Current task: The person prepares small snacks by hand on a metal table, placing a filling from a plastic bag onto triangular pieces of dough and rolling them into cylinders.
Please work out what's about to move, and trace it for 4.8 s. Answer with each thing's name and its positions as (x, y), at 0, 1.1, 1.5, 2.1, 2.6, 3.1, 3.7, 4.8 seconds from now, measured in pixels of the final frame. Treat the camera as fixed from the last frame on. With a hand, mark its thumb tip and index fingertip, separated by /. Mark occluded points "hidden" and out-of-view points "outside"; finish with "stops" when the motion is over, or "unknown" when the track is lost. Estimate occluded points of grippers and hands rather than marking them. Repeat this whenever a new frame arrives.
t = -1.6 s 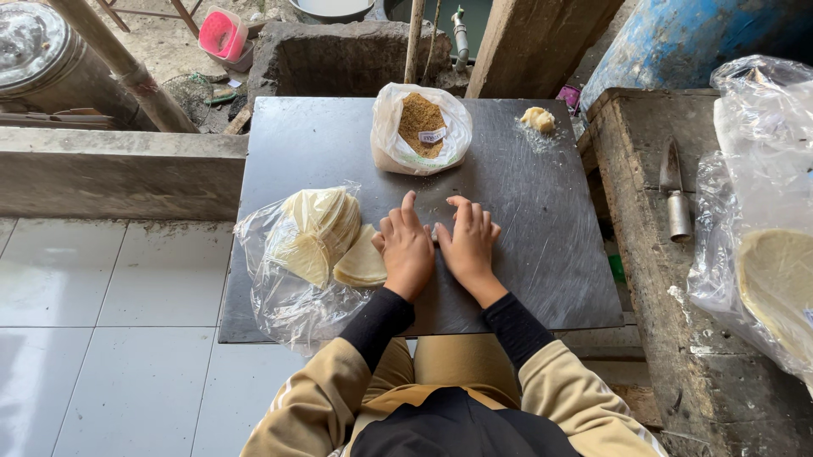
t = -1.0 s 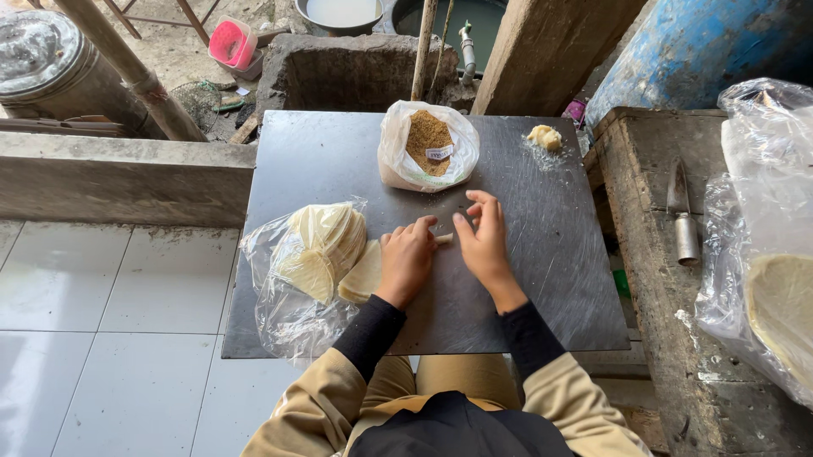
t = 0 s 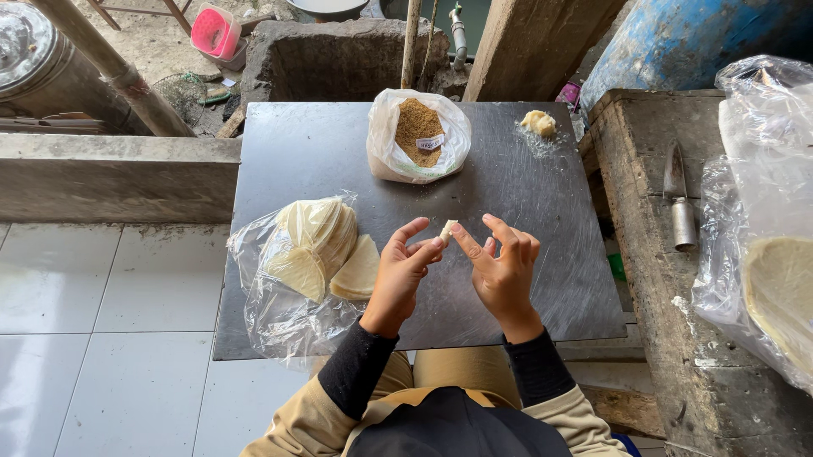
small rolled dough snack: (447, 231) (457, 241) (494, 202) (491, 214) stops
triangular dough wrapper: hidden hidden hidden (356, 272) (361, 270) (409, 223) (435, 245) (432, 246)
left hand: (437, 242)/(427, 221) (446, 248)/(426, 214) (372, 263)/(354, 228) (342, 287)/(323, 251) (343, 281)/(323, 252) (331, 282)/(312, 253) (422, 283)/(427, 254) (427, 282)/(432, 262)
right hand: (486, 240)/(455, 226) (470, 241)/(470, 212) (511, 202)/(516, 183) (366, 285)/(355, 256) (375, 278)/(370, 246) (421, 210)/(423, 185) (465, 242)/(439, 215) (448, 236)/(433, 219)

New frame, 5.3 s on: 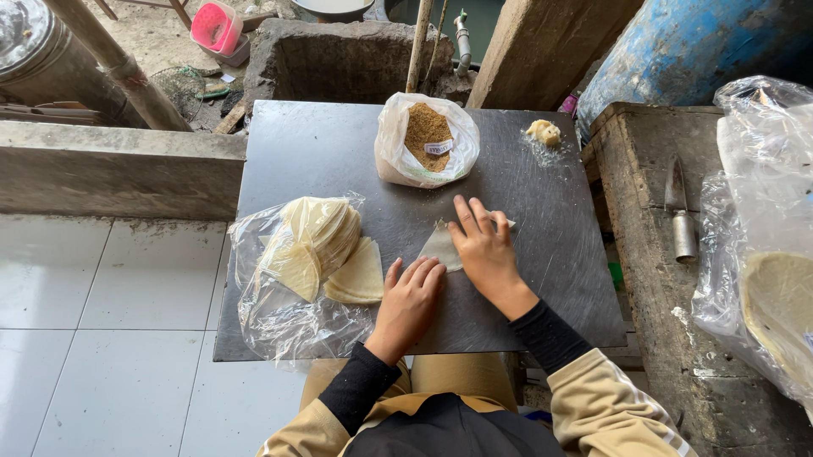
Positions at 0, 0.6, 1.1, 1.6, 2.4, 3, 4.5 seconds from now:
left hand: (436, 286)/(440, 267) (436, 288)/(438, 269) (437, 285)/(440, 268) (436, 287)/(439, 271) (436, 287)/(439, 271) (437, 289)/(440, 271) (421, 269)/(406, 241)
right hand: (460, 235)/(452, 223) (548, 150)/(532, 137) (547, 177)/(518, 159) (453, 245)/(439, 227) (465, 145)/(456, 121) (433, 136)/(414, 121) (438, 260)/(422, 240)

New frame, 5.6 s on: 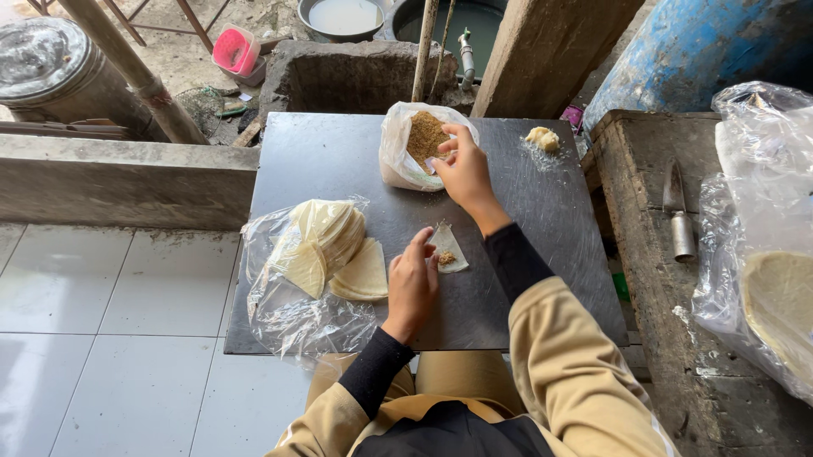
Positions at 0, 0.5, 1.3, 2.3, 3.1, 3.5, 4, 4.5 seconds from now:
left hand: (435, 257)/(427, 231) (437, 256)/(435, 232) (438, 261)/(435, 231) (434, 255)/(434, 225) (440, 248)/(437, 213) (436, 245)/(437, 213) (438, 248)/(437, 222) (439, 250)/(440, 226)
right hand: (436, 161)/(447, 131) (462, 265)/(470, 240) (450, 254)/(456, 232) (447, 254)/(450, 221) (443, 251)/(450, 211) (446, 250)/(450, 211) (448, 251)/(452, 217) (451, 254)/(449, 219)

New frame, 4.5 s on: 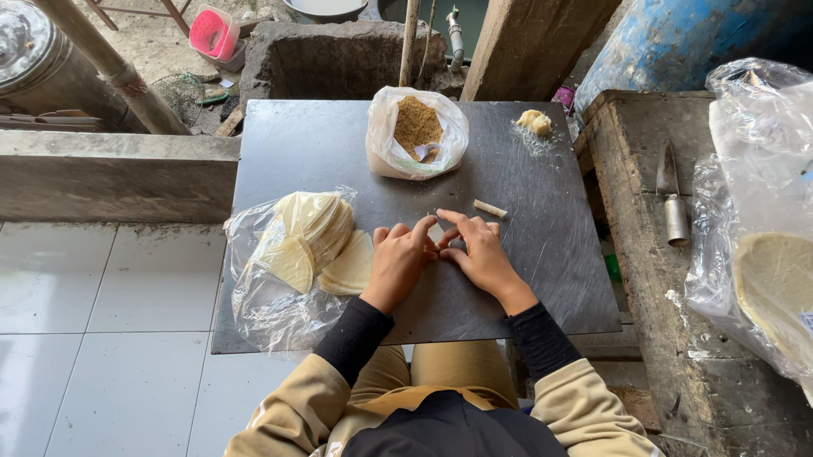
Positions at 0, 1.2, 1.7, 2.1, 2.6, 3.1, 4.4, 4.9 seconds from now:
triangular dough wrapper: (436, 239) (434, 241) (435, 244) (436, 243) (490, 191) (483, 193) stops
triangular dough wrapper: hidden hidden hidden hidden (362, 262) (367, 261) (436, 240) (435, 242)
left hand: (432, 245)/(432, 220) (425, 244)/(421, 218) (432, 242)/(412, 212) (412, 230)/(394, 204) (350, 268)/(334, 238) (352, 261)/(348, 243) (418, 239)/(408, 209) (425, 240)/(414, 215)
right hand: (444, 248)/(441, 213) (441, 243)/(444, 213) (440, 237)/(448, 206) (437, 227)/(446, 201) (496, 190)/(493, 178) (495, 193)/(498, 177) (459, 233)/(440, 215) (450, 231)/(434, 212)

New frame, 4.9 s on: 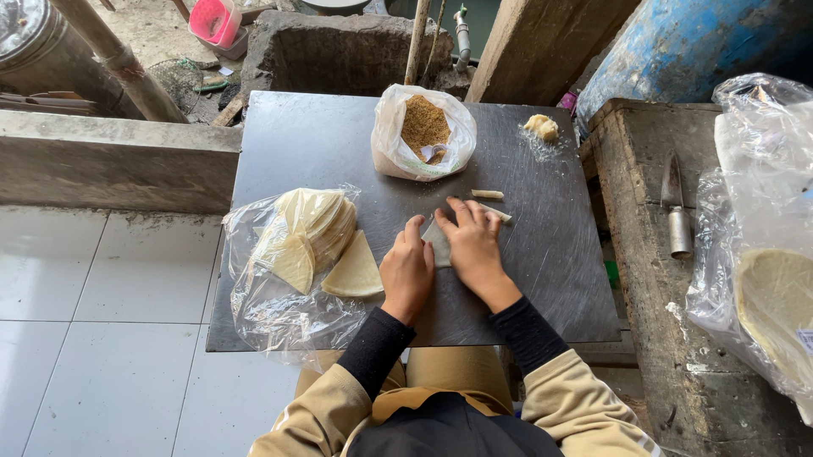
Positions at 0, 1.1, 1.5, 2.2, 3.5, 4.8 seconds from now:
small white paper scoop: (432, 152) (432, 152) (432, 152) (432, 152) (432, 136) (454, 192)
right hand: (453, 234)/(437, 214) (450, 226)/(431, 219) (455, 230)/(439, 221) (469, 194)/(458, 187) (443, 134)/(446, 108) (466, 190)/(460, 169)

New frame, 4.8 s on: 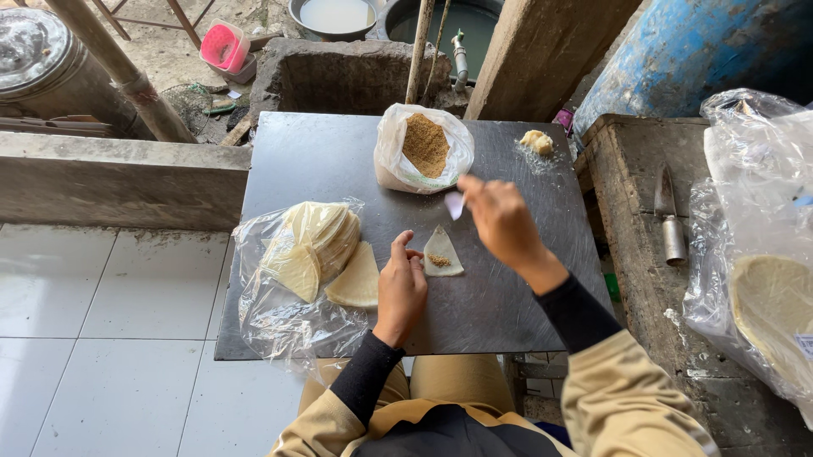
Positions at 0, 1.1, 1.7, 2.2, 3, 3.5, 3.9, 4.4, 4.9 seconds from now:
small white paper scoop: (453, 203) (432, 161) stops
left hand: (417, 257)/(406, 232) (433, 260)/(420, 229) (425, 270)/(431, 234) (431, 258)/(429, 231) (433, 256)/(419, 227) (433, 251)/(428, 227) (429, 249)/(429, 224) (434, 248)/(423, 222) (434, 246)/(417, 216)
right hand: (465, 201)/(459, 181) (450, 263)/(456, 241) (442, 259)/(445, 234) (439, 259)/(444, 229) (444, 257)/(461, 223) (447, 253)/(451, 222) (445, 250)/(446, 223) (446, 246)/(453, 221) (445, 246)/(460, 217)

